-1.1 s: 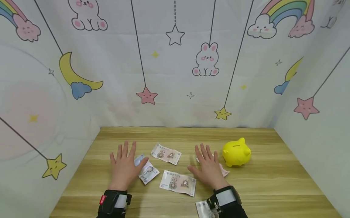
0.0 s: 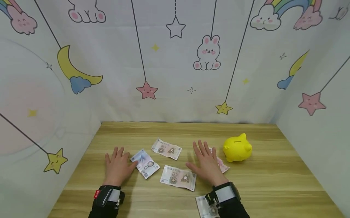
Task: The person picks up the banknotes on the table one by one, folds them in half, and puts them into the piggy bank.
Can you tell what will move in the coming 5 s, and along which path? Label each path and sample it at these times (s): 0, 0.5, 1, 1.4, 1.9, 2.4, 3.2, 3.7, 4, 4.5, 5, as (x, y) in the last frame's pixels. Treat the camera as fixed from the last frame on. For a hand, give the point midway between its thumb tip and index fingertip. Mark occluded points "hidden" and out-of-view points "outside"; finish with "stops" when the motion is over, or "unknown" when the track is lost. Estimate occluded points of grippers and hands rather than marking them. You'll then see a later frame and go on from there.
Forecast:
blue-purple 10 banknote: (145, 163) (145, 163) (149, 160) (155, 149) (166, 147) (173, 146) (175, 146) (175, 144) (175, 144) stops
left hand: (131, 157) (132, 160) (133, 153) (136, 146) (145, 144) (152, 146) (154, 147) (159, 144) stops
right hand: (187, 152) (187, 153) (182, 154) (179, 150) (181, 145) (185, 148) (188, 146) stops

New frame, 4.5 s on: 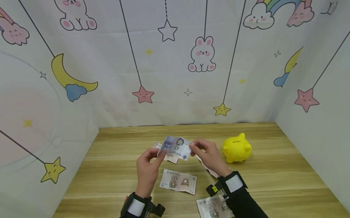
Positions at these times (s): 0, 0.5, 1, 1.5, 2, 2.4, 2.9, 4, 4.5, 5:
blue-purple 10 banknote: (175, 148) (175, 147) (177, 148) (180, 149) (180, 149) (180, 149) (182, 148) (181, 152) (179, 152) (178, 151)
left hand: (161, 150) (159, 149) (163, 150) (168, 151) (169, 152) (170, 152) (170, 152) (173, 145) (170, 146) (169, 146)

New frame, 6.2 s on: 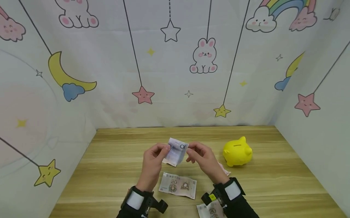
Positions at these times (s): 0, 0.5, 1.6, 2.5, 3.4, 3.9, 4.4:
blue-purple 10 banknote: (177, 151) (178, 151) (178, 154) (180, 153) (182, 153) (183, 152) (186, 150)
left hand: (167, 147) (169, 147) (169, 144) (172, 149) (174, 153) stops
right hand: (183, 148) (183, 147) (183, 148) (185, 148) (187, 147) (188, 147) (191, 147)

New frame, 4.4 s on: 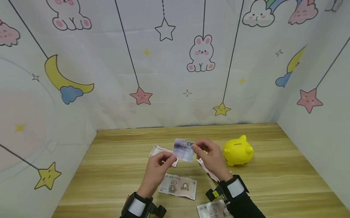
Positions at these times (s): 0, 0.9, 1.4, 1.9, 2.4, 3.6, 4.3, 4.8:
left hand: (173, 156) (175, 152) (175, 153) (177, 150) (179, 151) (178, 152) (180, 155) (178, 143)
right hand: (189, 147) (188, 147) (187, 146) (188, 146) (185, 146) (182, 147) (185, 145) (182, 148)

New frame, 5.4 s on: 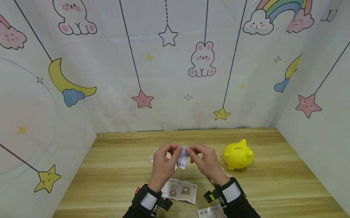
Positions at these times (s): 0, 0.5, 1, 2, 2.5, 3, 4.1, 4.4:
left hand: (179, 147) (178, 150) (179, 151) (178, 154) (178, 155) (178, 152) stops

